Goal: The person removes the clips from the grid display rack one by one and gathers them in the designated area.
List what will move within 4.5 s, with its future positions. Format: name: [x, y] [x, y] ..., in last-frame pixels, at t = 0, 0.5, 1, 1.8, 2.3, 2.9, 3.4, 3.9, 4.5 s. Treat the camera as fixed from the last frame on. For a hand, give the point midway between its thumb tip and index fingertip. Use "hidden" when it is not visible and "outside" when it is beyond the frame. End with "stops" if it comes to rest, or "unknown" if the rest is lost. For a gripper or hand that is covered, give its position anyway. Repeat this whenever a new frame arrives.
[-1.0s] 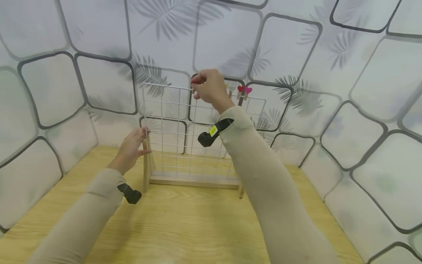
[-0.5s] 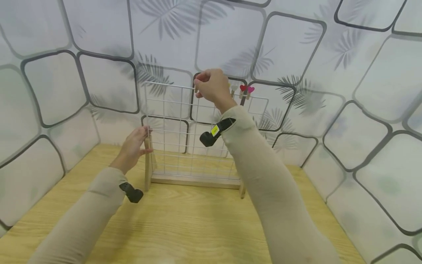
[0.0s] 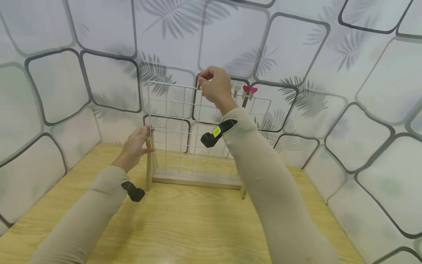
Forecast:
red heart clip: [200, 84] [199, 87] [217, 130] [262, 177] [277, 193] [279, 197] stops
right hand: [199, 79] [200, 82] [219, 127] [263, 172] [277, 188] [280, 194] [280, 195] [280, 182] [270, 145]

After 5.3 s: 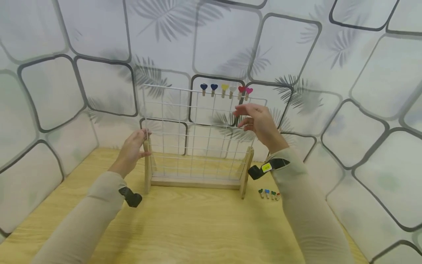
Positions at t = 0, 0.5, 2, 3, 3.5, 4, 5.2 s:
dark blue heart clip: [204, 89] [204, 89] [203, 90] [238, 136] [264, 165] [279, 192] [285, 201]
right hand: [239, 107] [230, 85] [201, 87] [237, 133] [263, 162] [279, 185] [287, 195]

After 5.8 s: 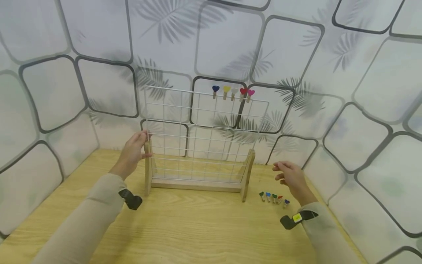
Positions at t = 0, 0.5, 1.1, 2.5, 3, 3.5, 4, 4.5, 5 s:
dark blue heart clip: [215, 91] [215, 91] [215, 91] [216, 93] [216, 91] [234, 114] [251, 144] [273, 174] [291, 194]
right hand: [274, 164] [247, 136] [225, 101] [216, 89] [219, 86] [234, 111] [251, 141] [273, 170] [291, 190]

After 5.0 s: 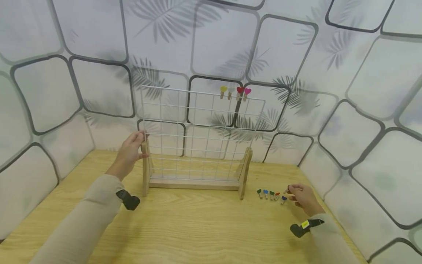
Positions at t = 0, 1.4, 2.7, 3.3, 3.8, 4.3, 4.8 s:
dark blue heart clip: [288, 191] [289, 204] stops
yellow heart clip: [223, 92] [223, 92] [223, 92] [222, 90] [222, 91] [222, 87] [243, 129]
right hand: [288, 186] [286, 178] [240, 101] [220, 83] [220, 89] [221, 87] [239, 129]

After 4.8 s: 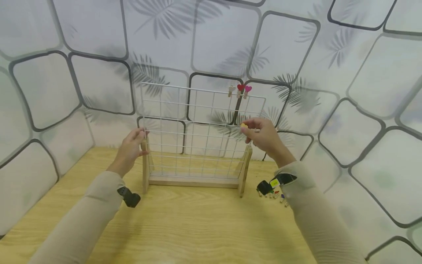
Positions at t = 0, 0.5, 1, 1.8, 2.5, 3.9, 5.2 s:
yellow heart clip: [243, 128] [260, 170] [265, 199] [264, 207] stops
white heart clip: [231, 90] [231, 90] [231, 90] [231, 90] [231, 90] [231, 91] [260, 153]
right hand: [240, 127] [260, 167] [264, 194] [262, 201] [252, 141] [230, 89] [259, 151]

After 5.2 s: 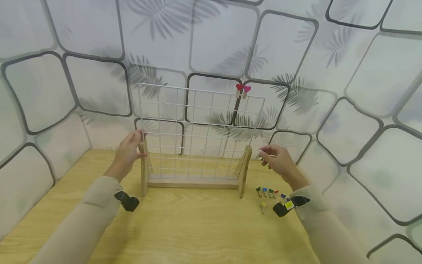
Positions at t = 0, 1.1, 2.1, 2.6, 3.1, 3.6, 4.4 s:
white heart clip: [260, 154] [271, 208] stops
right hand: [259, 152] [270, 205] [272, 161] [258, 113] [248, 81] [236, 88] [238, 88]

